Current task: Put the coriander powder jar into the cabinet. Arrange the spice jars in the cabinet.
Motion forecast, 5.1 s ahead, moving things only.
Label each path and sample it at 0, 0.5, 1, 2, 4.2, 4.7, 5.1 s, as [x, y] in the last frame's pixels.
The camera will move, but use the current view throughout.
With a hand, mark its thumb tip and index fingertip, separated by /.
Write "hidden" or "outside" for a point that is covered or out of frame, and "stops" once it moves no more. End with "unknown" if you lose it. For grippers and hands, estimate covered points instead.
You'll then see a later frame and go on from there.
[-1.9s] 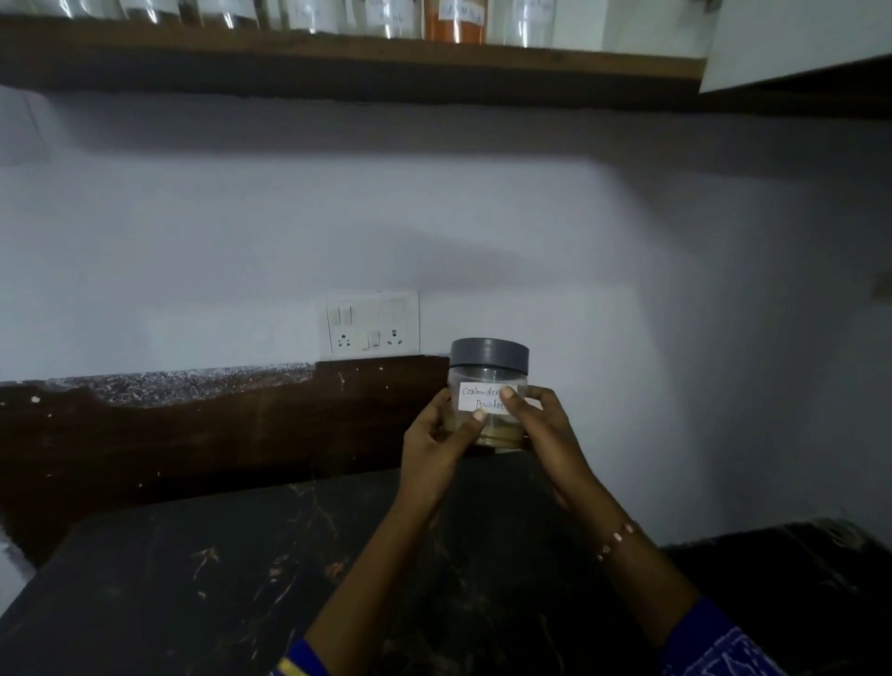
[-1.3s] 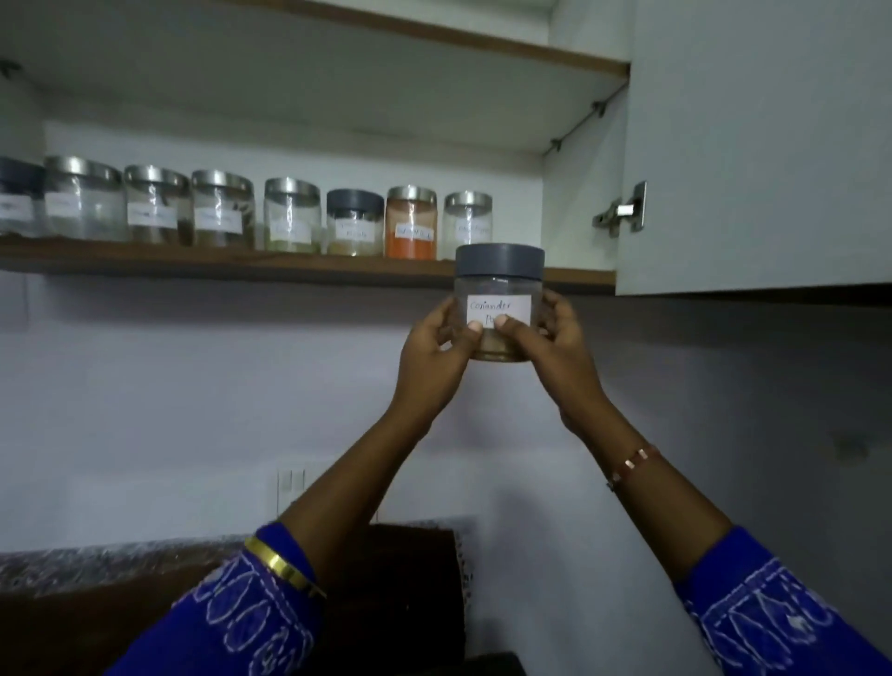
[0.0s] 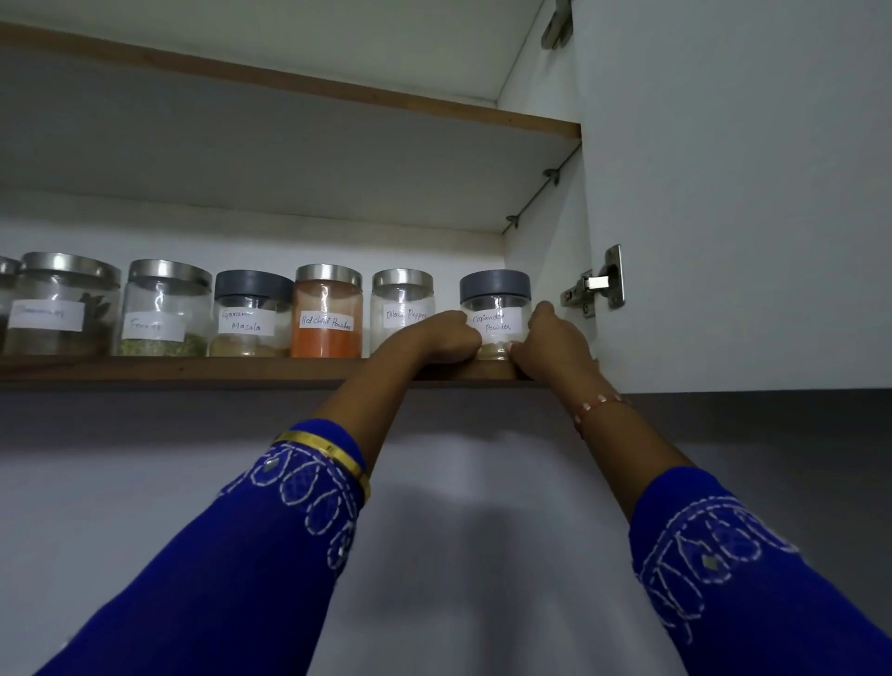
left hand: [468, 344]/[470, 332] [475, 344]/[463, 339] [397, 411]/[418, 339] outside unknown
right hand: [510, 342]/[533, 318] [514, 337]/[513, 352] [476, 406]/[478, 353] outside unknown

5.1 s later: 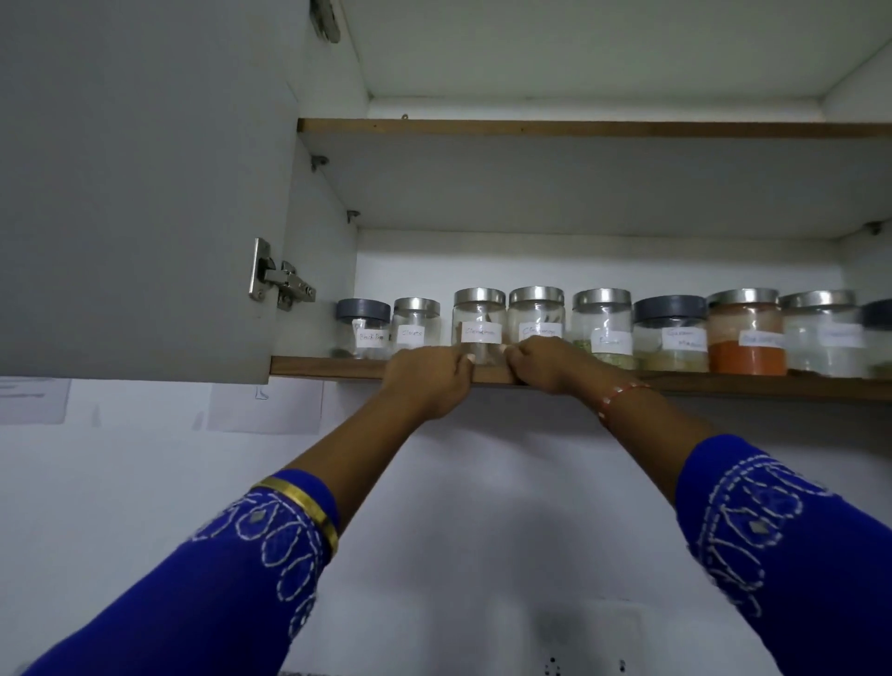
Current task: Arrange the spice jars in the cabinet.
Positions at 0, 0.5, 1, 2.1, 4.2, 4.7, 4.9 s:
garam masala jar with grey lid: [672, 333] [672, 333] [672, 333] [672, 333] [645, 332] stops
left hand: [470, 348]/[461, 364] [497, 356]/[502, 369] [493, 367]/[494, 382] [490, 348]/[482, 355] [624, 369]/[623, 384] unknown
right hand: [504, 343]/[512, 364] [547, 356]/[545, 362] [532, 364]/[533, 367] [551, 353]/[553, 360] [671, 373]/[659, 372] unknown

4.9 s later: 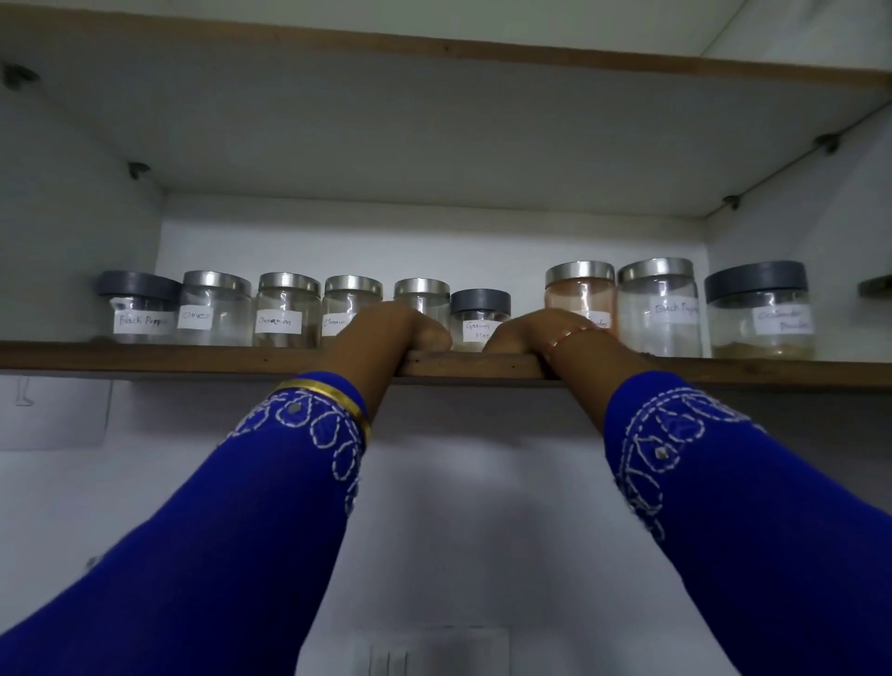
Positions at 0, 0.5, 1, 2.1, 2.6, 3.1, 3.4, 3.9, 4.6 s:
red chilli powder jar with steel lid: [581, 298] [581, 298] [581, 298] [571, 311] [561, 314] [553, 317] [558, 313] [553, 321] [553, 321]
black pepper jar with steel lid: [659, 308] [659, 308] [659, 308] [632, 316] [609, 320] [591, 323] [619, 323] stops

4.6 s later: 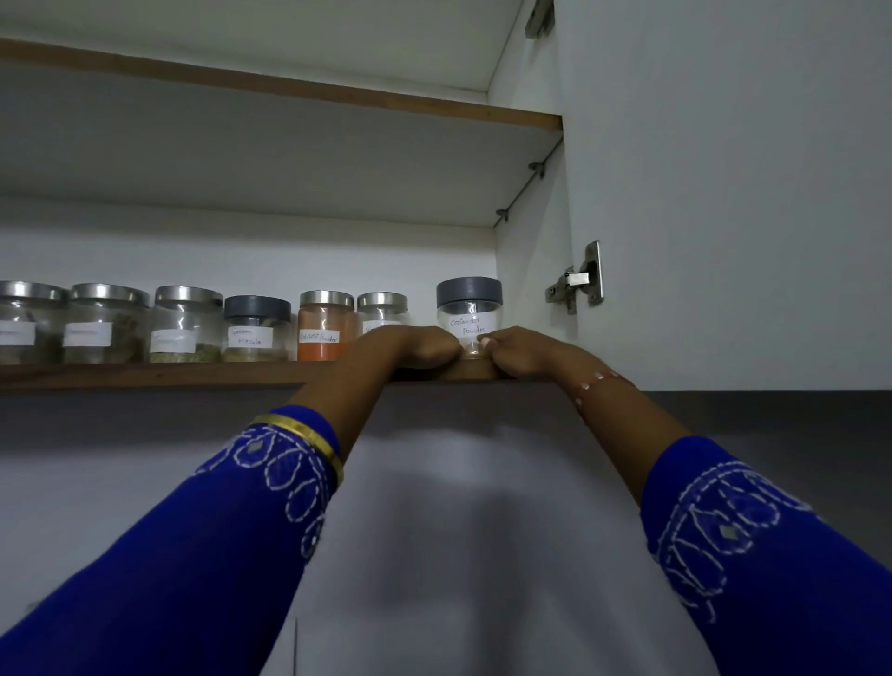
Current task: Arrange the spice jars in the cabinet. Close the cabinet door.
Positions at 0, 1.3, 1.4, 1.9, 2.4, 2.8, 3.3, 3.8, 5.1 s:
coriander powder jar with grey lid: [470, 318] [454, 328] stops
left hand: [453, 349]/[460, 360] [434, 344]/[429, 347] [432, 338]/[423, 340] [442, 355]/[432, 362] [386, 439]/[384, 382] [201, 429]/[224, 360] outside unknown
right hand: [489, 341]/[486, 354] [475, 357]/[475, 355] [478, 357]/[480, 357] [495, 362]/[497, 357] [481, 434]/[489, 372] [388, 441]/[415, 369] [35, 475]/[114, 365] outside unknown

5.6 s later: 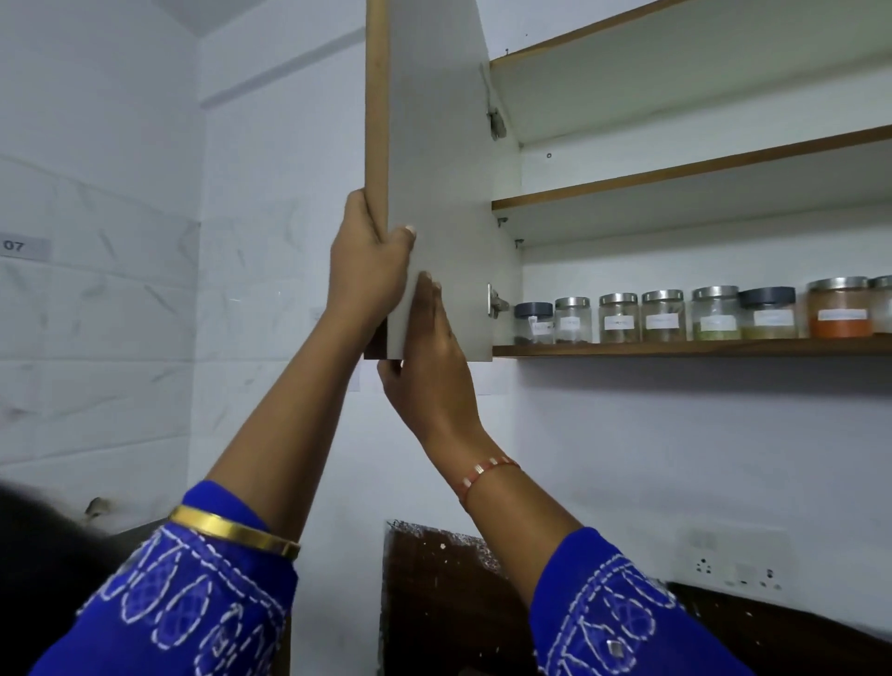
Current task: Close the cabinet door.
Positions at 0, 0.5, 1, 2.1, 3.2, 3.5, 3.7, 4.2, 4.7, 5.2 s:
wooden cabinet door with white inside: [432, 167] [543, 175] [598, 206] [587, 248] [618, 237] stops
left hand: [404, 218]/[389, 194] [667, 259]/[624, 179] [810, 298]/[745, 222] [733, 351]/[737, 299] [843, 346]/[851, 301] outside outside unknown
right hand: [381, 342]/[425, 269] [620, 349]/[635, 349] [714, 359]/[709, 350] [782, 355]/[785, 352] outside outside outside unknown

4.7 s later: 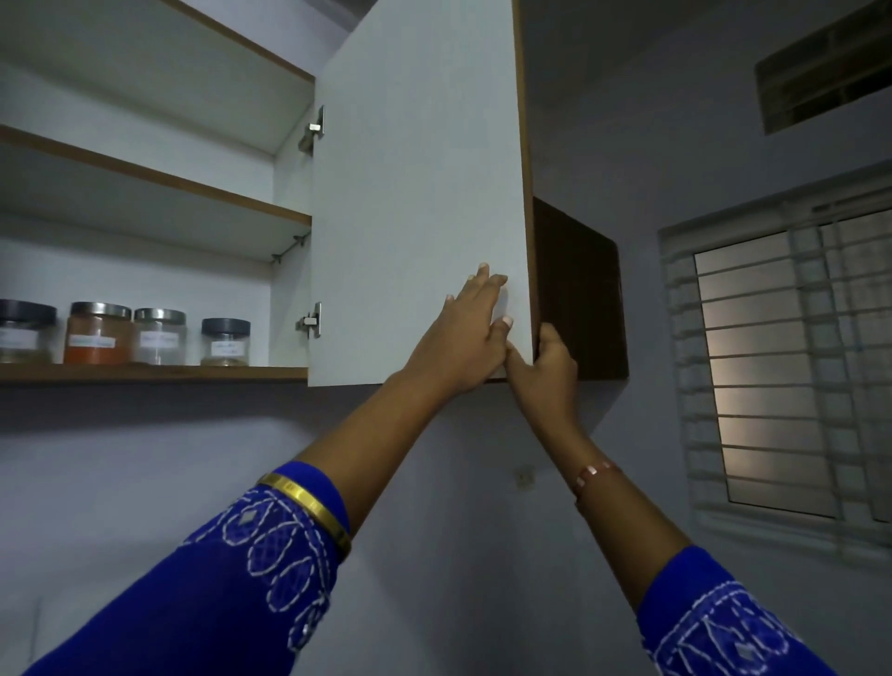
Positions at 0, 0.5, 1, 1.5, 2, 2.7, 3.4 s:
wooden cabinet door with white inside and sticker mark: [422, 188] [391, 189] [239, 165] [118, 191] [132, 207] [101, 249] [83, 262]
left hand: [510, 312]/[503, 266] [492, 264]/[425, 195] [222, 249]/[210, 170] outside outside outside outside
right hand: [504, 334]/[515, 323] [437, 330]/[442, 326] [125, 345]/[203, 297] outside outside outside outside

